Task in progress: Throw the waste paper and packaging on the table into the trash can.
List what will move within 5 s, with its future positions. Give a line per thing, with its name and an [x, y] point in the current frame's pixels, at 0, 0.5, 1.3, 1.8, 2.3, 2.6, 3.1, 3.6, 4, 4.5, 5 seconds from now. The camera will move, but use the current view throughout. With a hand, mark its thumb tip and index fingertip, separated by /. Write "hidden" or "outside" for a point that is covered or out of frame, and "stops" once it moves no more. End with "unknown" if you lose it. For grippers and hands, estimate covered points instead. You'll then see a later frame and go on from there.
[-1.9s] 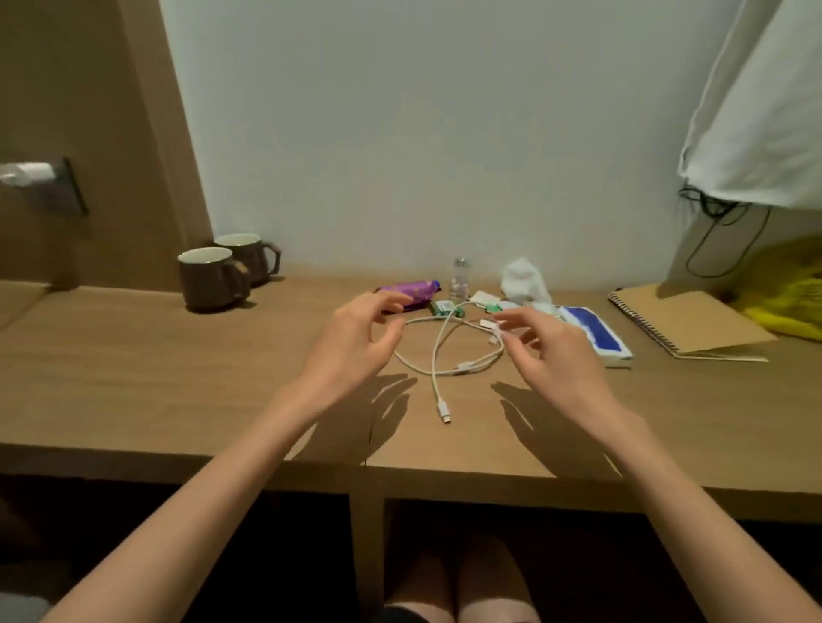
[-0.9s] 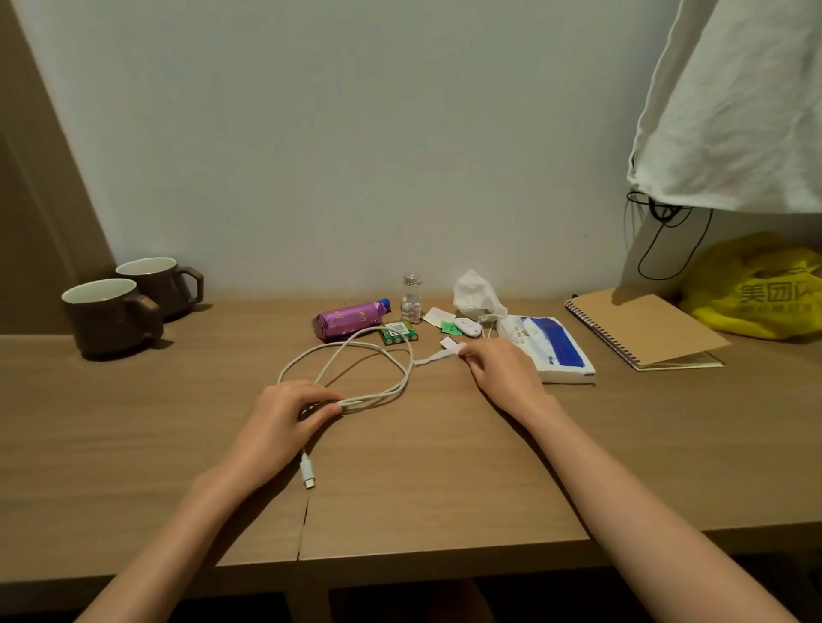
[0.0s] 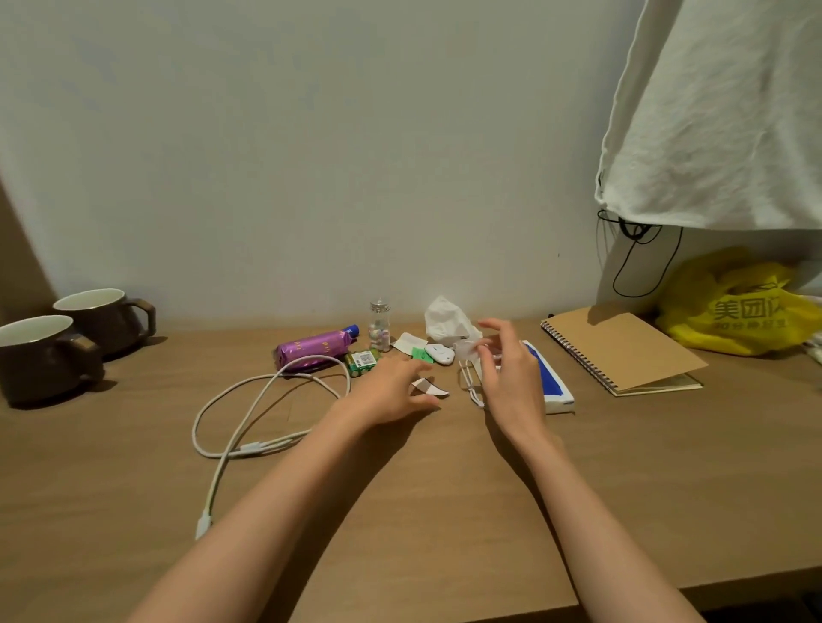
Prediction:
small white paper scrap with purple edge: [430, 388] [440, 386] [290, 369] outside outside outside hidden hidden hidden hidden hidden
torn white paper strip: [469, 348] [467, 346] [353, 372] outside outside outside hidden hidden hidden hidden hidden
left hand: [441, 400]/[432, 365] [439, 388]/[425, 383] [288, 372]/[295, 376] outside outside outside outside outside [253, 415]/[263, 386] [375, 375]/[373, 349] [340, 365]/[360, 343]
right hand: [481, 344]/[481, 320] [478, 344]/[478, 324] [382, 369]/[372, 357] outside outside outside outside outside [363, 444]/[344, 417] [444, 363]/[435, 345] [422, 343]/[428, 349]

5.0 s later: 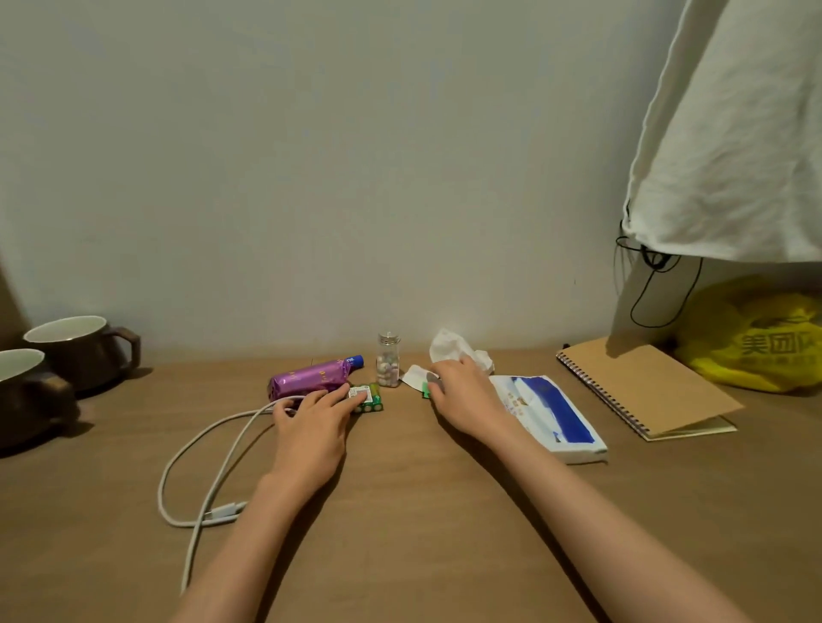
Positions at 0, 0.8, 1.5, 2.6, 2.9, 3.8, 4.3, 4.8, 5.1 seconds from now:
white rectangular paper slip: [416, 376] [416, 358] [357, 398] [327, 368] [253, 390] outside hidden hidden hidden
small green wrapper: [426, 390] [426, 390] [437, 405] [406, 382] [385, 410] outside outside stops
left hand: [345, 405]/[367, 379] [363, 378]/[355, 349] [343, 381]/[344, 369] [310, 356]/[304, 345] [224, 374]/[221, 360] outside outside outside outside/[178, 601]
right hand: [434, 379]/[439, 385] [421, 344]/[425, 348] [435, 408]/[432, 394] [404, 374]/[402, 364] [380, 414]/[375, 401] outside outside outside [303, 616]/[277, 571]

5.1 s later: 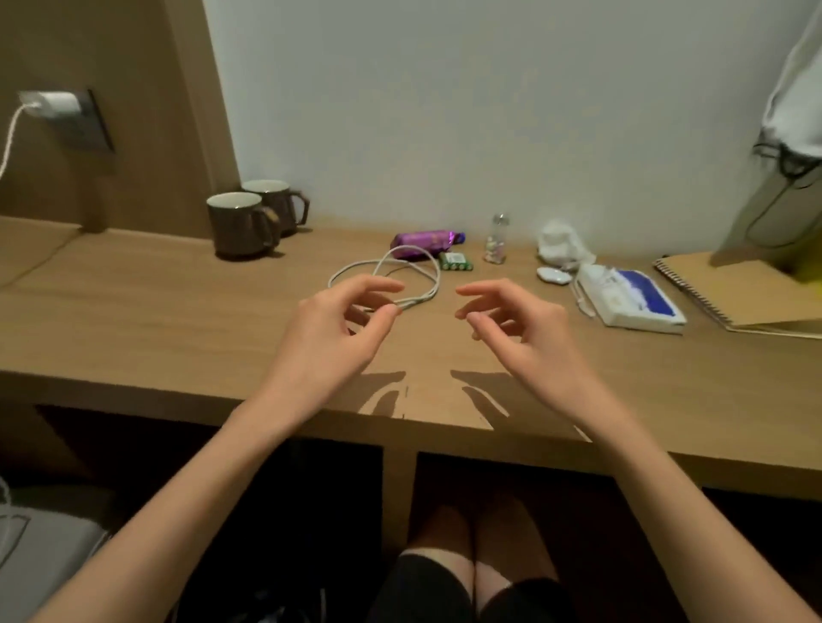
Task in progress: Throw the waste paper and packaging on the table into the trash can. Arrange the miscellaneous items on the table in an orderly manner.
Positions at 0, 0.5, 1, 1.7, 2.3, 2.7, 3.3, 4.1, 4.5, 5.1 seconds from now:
crumpled white tissue: [563, 245] [563, 245] [566, 238] [485, 266] [319, 361] [203, 539] [253, 601] outside outside hidden
left hand: [397, 305]/[410, 284] [460, 282]/[456, 264] [449, 276]/[450, 261] [496, 237]/[503, 220] [351, 332]/[349, 314] [218, 531]/[234, 473] [258, 580]/[230, 619] [255, 502]/[276, 472] [361, 322]/[380, 286] [434, 298]/[431, 282]
right hand: [470, 316]/[456, 291] [580, 255]/[571, 237] [589, 239]/[570, 233] [478, 262]/[482, 249] [375, 372]/[364, 361] [233, 539]/[236, 525] [269, 584]/[268, 573] [311, 496]/[288, 475] [470, 336]/[456, 313] [593, 294]/[591, 276]

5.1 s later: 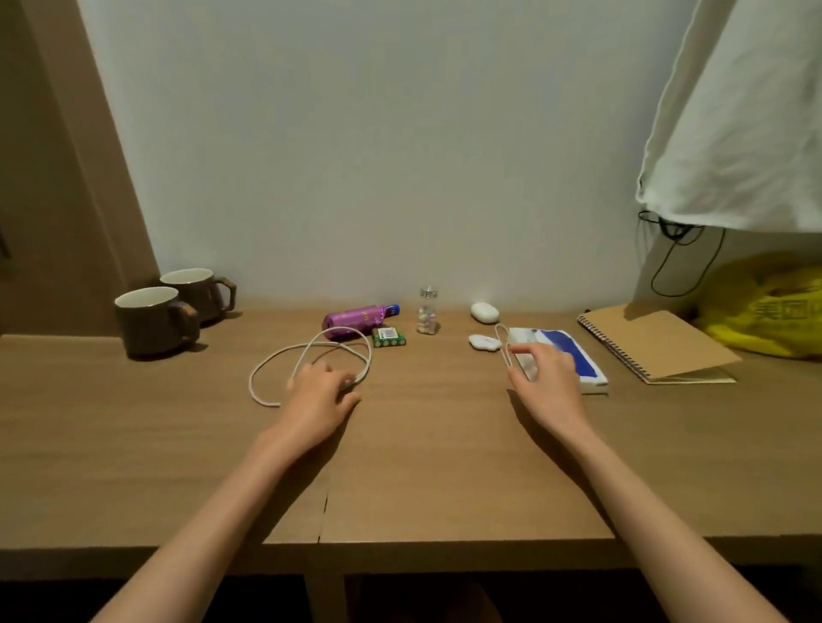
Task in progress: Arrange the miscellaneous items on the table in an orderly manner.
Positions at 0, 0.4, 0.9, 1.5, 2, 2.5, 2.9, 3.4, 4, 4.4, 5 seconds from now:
blue and white tissue pack: [565, 357] [553, 352] [555, 340] [554, 331] [559, 334] [559, 334] [559, 334] [535, 326] [469, 316] [441, 308] [437, 299]
white cloud-shaped gadget: [484, 343] [484, 343] [491, 345] [457, 351] stops
white oval earbud case: [484, 311] [484, 311] [484, 311] [484, 311] [479, 310] [479, 334] [493, 356] stops
small clear bottle of beads: [428, 311] [428, 311] [428, 311] [428, 311] [428, 305] [402, 310] stops
left hand: [359, 388]/[357, 369] [377, 382]/[382, 366] [492, 348]/[495, 328] [460, 321]/[449, 316] [439, 314]/[418, 292] [414, 315]/[398, 304] [413, 321]/[388, 298] stops
right hand: [514, 367]/[511, 348] [535, 365]/[546, 345] [544, 349]/[549, 332] [526, 332]/[535, 313] [473, 312]/[472, 295] [475, 330]/[468, 317] [488, 331]/[484, 327] [535, 338]/[537, 320] [487, 328]/[468, 316] [451, 320]/[436, 309] [406, 300]/[409, 286]

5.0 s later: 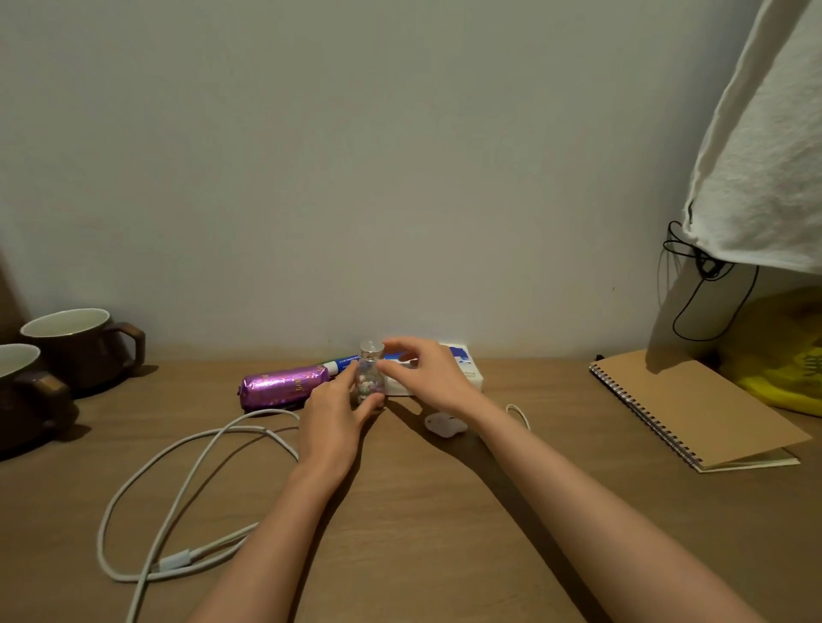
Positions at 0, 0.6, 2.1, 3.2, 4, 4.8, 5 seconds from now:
small clear bottle of beads: [370, 370] [454, 345] [486, 338] stops
blue and white marker: [340, 365] [340, 365] [340, 365] [419, 322] [516, 363] [506, 355] [510, 354]
shiny purple packet: [283, 387] [283, 387] [280, 385] [294, 384] [411, 366] [417, 379] [418, 379]
left hand: [382, 390]/[361, 353] [394, 375]/[394, 352] [325, 370]/[324, 340] [285, 398]/[279, 359] [406, 385]/[401, 344] [413, 394]/[407, 356] [413, 395]/[408, 356]
right hand: [378, 359]/[381, 336] [460, 331]/[463, 318] [410, 350]/[405, 341] [421, 318]/[420, 311] [508, 350]/[510, 354] [505, 357]/[500, 347] [505, 357]/[503, 347]

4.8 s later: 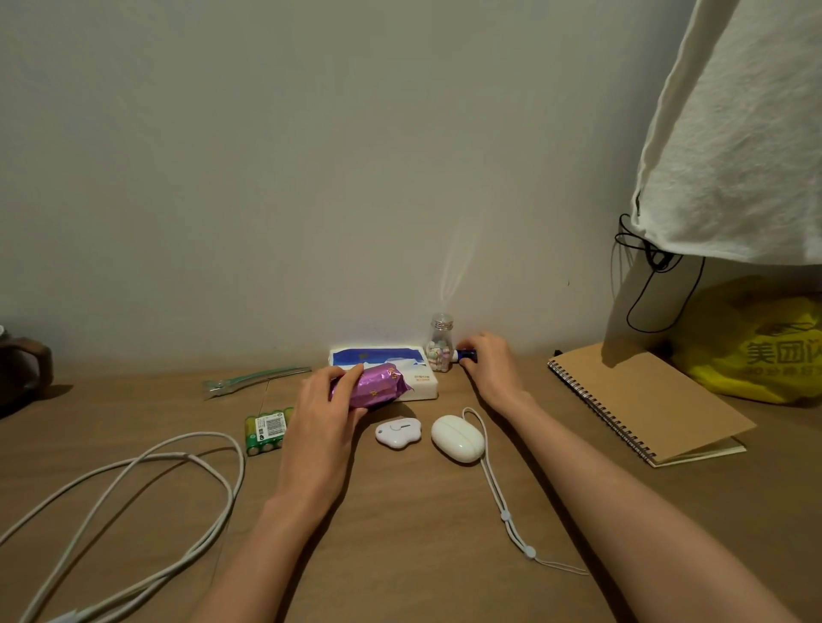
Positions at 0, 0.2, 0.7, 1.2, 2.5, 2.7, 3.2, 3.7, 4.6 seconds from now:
white cloud-shaped gadget: [398, 432] [398, 432] [398, 432] [398, 432] [398, 432] [405, 432] [404, 424] [415, 414] [405, 412]
white oval earbud case: [457, 438] [457, 438] [457, 438] [457, 438] [454, 434] [453, 434] [499, 394] [487, 393] [491, 393]
shiny purple packet: [367, 387] [369, 387] [385, 393] [474, 374] [464, 370] stops
left hand: [363, 404]/[355, 362] [363, 405]/[357, 363] [385, 408]/[371, 357] [374, 395]/[368, 361] [376, 409]/[379, 373] [410, 447]/[411, 409] [408, 431]/[413, 405] [413, 418]/[419, 399] [389, 411]/[389, 380]
right hand: [464, 357]/[459, 347] [464, 357]/[462, 347] [395, 407]/[389, 363] [484, 384]/[479, 357] [448, 420]/[447, 390] [440, 449]/[440, 410] [496, 404]/[496, 373] [491, 403]/[478, 376] [462, 451]/[511, 462]

